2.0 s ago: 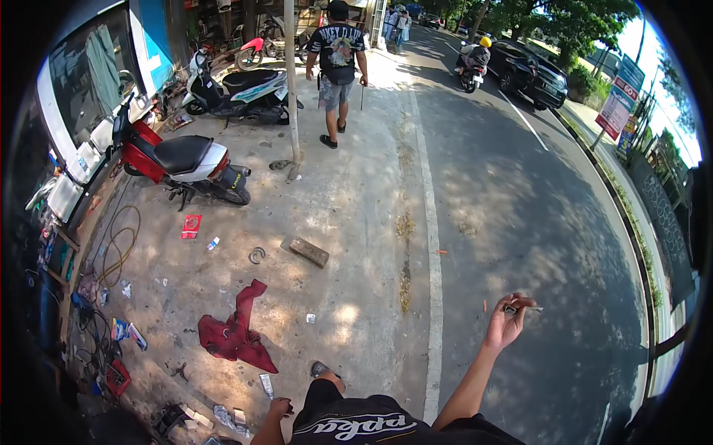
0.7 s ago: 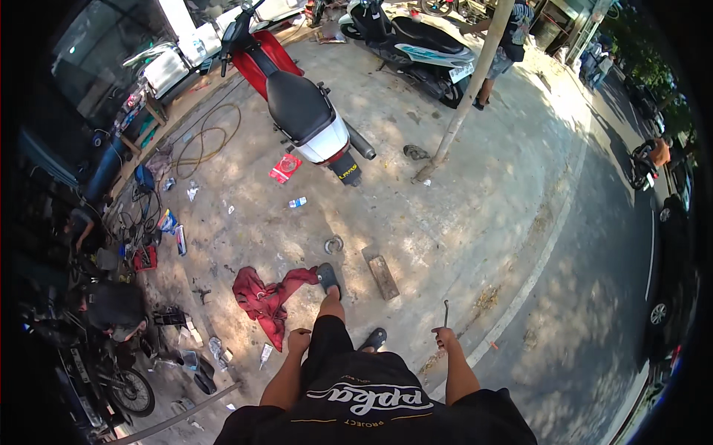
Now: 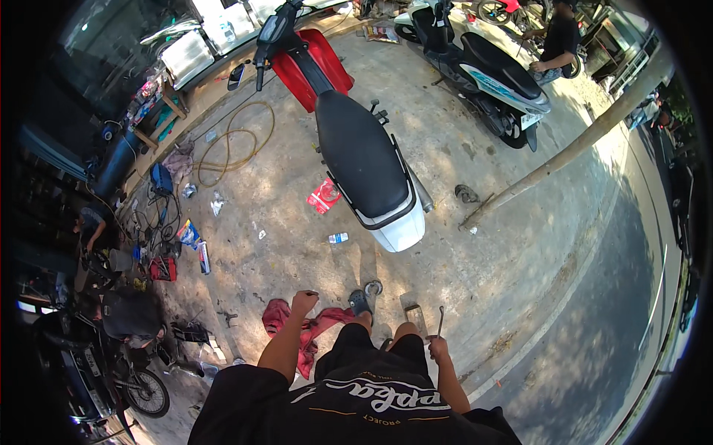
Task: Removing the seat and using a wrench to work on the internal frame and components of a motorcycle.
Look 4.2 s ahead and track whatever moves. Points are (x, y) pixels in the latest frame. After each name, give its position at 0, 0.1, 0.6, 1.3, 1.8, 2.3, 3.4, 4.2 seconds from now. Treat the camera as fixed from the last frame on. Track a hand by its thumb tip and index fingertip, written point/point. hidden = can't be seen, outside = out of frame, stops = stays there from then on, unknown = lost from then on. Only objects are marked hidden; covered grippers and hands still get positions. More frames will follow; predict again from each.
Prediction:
silver offset ring wrench: (440, 325) (442, 305) (437, 234) (421, 201) (417, 191) (433, 243) (365, 258) (296, 170)
small dark cylindrical part: hidden hidden (329, 252) (373, 115) (374, 118) (378, 120) (371, 201) (298, 180)
left hand: (318, 297)/(318, 295) (313, 271)/(312, 271) (334, 251)/(333, 251) (379, 116)/(377, 113) (380, 117)/(378, 117) (382, 119)/(380, 118) (369, 208)/(372, 207) (315, 178)/(313, 184)
right hand: (432, 340)/(427, 338) (437, 317)/(433, 315) (436, 243)/(431, 237) (424, 201)/(421, 205) (417, 187)/(415, 195) (423, 241)/(412, 255) (360, 257)/(352, 258) (290, 143)/(297, 149)

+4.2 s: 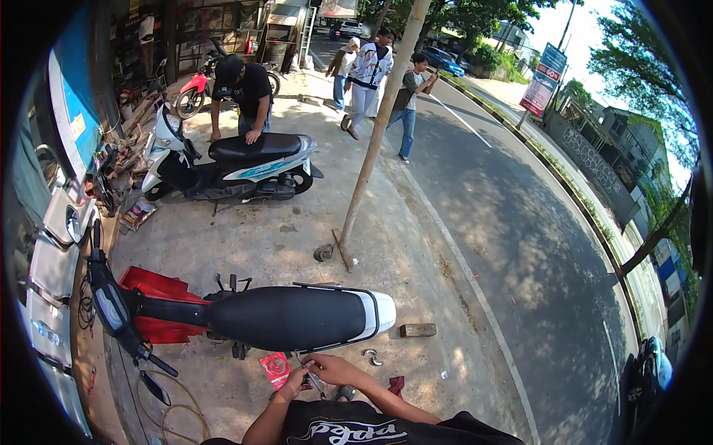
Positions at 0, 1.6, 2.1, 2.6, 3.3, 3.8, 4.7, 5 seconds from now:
silver offset ring wrench: (312, 377) (175, 348) (133, 304) (136, 303) (135, 297) (135, 294) (143, 304) (143, 306)
small dark cylindrical part: (304, 382) hidden (128, 297) (132, 297) (128, 293) (131, 292) (136, 302) (135, 307)
left hand: (310, 365)/(313, 369) (184, 346)/(182, 349) (138, 300)/(139, 295) (141, 307)/(143, 300) (139, 301)/(141, 293) (142, 301)/(143, 292) (143, 308)/(146, 295) (145, 311)/(146, 298)
right hand: (310, 369)/(310, 366) (155, 361)/(127, 358) (183, 345)/(187, 345) (166, 337)/(167, 333) (148, 326)/(155, 325) (171, 312)/(181, 306) (156, 315)/(157, 314) (155, 310)/(157, 313)

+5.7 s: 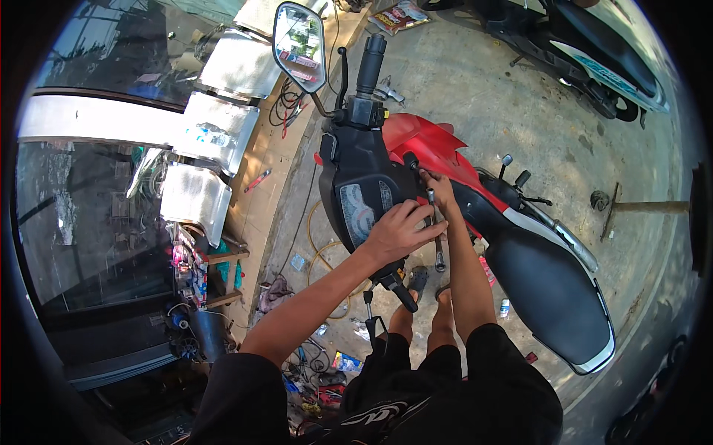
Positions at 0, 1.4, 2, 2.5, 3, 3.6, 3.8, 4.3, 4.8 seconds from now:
silver offset ring wrench: (436, 230) (497, 279) (527, 384) (567, 362) (593, 355) (602, 347) (603, 343) (597, 348) (598, 344)
motorcycle key: (421, 171) (470, 379) (493, 400) (553, 349) (559, 333) (564, 332) (564, 331) (560, 329) (558, 329)
left hand: (433, 235)/(446, 223) (513, 276)/(504, 275) (527, 391)/(521, 383) (565, 366)/(559, 362) (584, 357)/(582, 353) (595, 349)/(602, 340) (595, 344)/(606, 335) (588, 349)/(598, 340) (593, 349)/(598, 341)
right hand: (424, 171)/(424, 179) (469, 384)/(466, 380) (494, 401)/(491, 399) (552, 354)/(547, 348) (559, 338)/(556, 329) (563, 337)/(561, 329) (565, 336)/(562, 327) (562, 327)/(562, 330) (559, 327)/(557, 331)

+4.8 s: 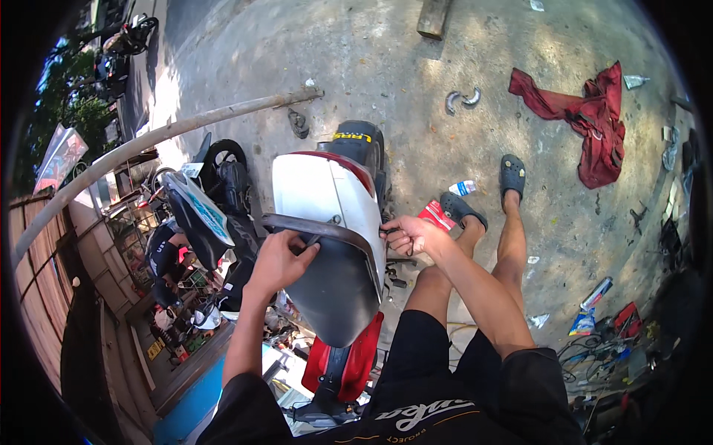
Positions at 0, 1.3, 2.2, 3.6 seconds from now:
silver offset ring wrench: (306, 244) (348, 228) (333, 240) outside
black motorcycle seat: (331, 287) (331, 287) (331, 287) (308, 418)
motorcycle key: (385, 230) (408, 228) (403, 230) hidden
left hand: (316, 248)/(302, 251) (345, 239)/(339, 223) (330, 252)/(328, 224) outside
right hand: (384, 226)/(387, 234) (406, 227)/(412, 224) (402, 225)/(409, 229) (519, 187)/(517, 182)

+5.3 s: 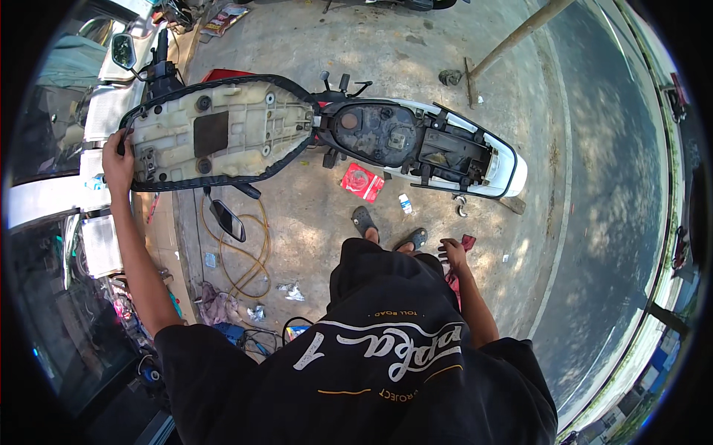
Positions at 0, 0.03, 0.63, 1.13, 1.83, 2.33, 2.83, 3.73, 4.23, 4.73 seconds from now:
silver offset ring wrench: (125, 138) (125, 138) (159, 174) (376, 167) (428, 157) (455, 155) (457, 155) (461, 155) (452, 148) (459, 161)
small dark cylindrical part: (120, 148) (120, 148) (162, 185) (288, 173) (430, 173) hidden hidden hidden hidden hidden
left hand: (126, 140)/(123, 130) (126, 139)/(123, 129) (149, 160)/(153, 144) (376, 157)/(383, 153) (422, 150)/(428, 147) (390, 156)/(380, 146) (336, 40)/(323, 32) (379, 191)/(381, 194) (386, 213)/(384, 212) (386, 215)/(357, 208)
right hand: (447, 242)/(442, 241) (446, 240)/(442, 239) (439, 223)/(433, 221) (401, 177)/(393, 191) (440, 157)/(438, 166) (462, 159)/(460, 162) (478, 171)/(476, 175) (469, 156)/(468, 160) (458, 153)/(457, 159) (464, 164)/(465, 173)

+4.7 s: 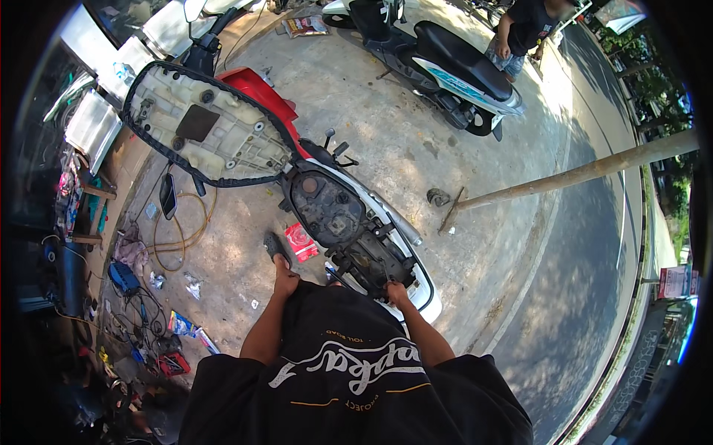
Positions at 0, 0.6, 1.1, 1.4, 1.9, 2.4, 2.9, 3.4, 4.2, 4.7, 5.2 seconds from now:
silver offset ring wrench: (387, 275) (385, 275) (394, 250) (395, 250) (383, 253) (377, 253) (389, 253) (390, 211) (312, 278) (268, 297) (292, 292)
small dark cylindrical part: hidden hidden hidden hidden hidden (268, 284) (255, 287) (264, 304) (271, 307) (275, 309) hidden
left hand: (296, 280)/(278, 259) (295, 280)/(280, 260) (294, 280)/(295, 279) (291, 283)/(293, 281) (289, 290)/(288, 288) (274, 286)/(274, 283) (263, 286)/(263, 284) (270, 302)/(270, 300) (310, 268)/(317, 278) (263, 288)/(271, 293) (286, 281)/(294, 288)
right hand: (388, 279)/(385, 287) (388, 282)/(387, 288) (394, 252)/(397, 255) (396, 249)/(399, 252) (386, 260)/(389, 264) (380, 263)/(381, 270) (392, 259)/(397, 267) (390, 211)/(394, 205) (348, 273)/(352, 274) (379, 269)/(384, 265) (340, 203)/(340, 202)

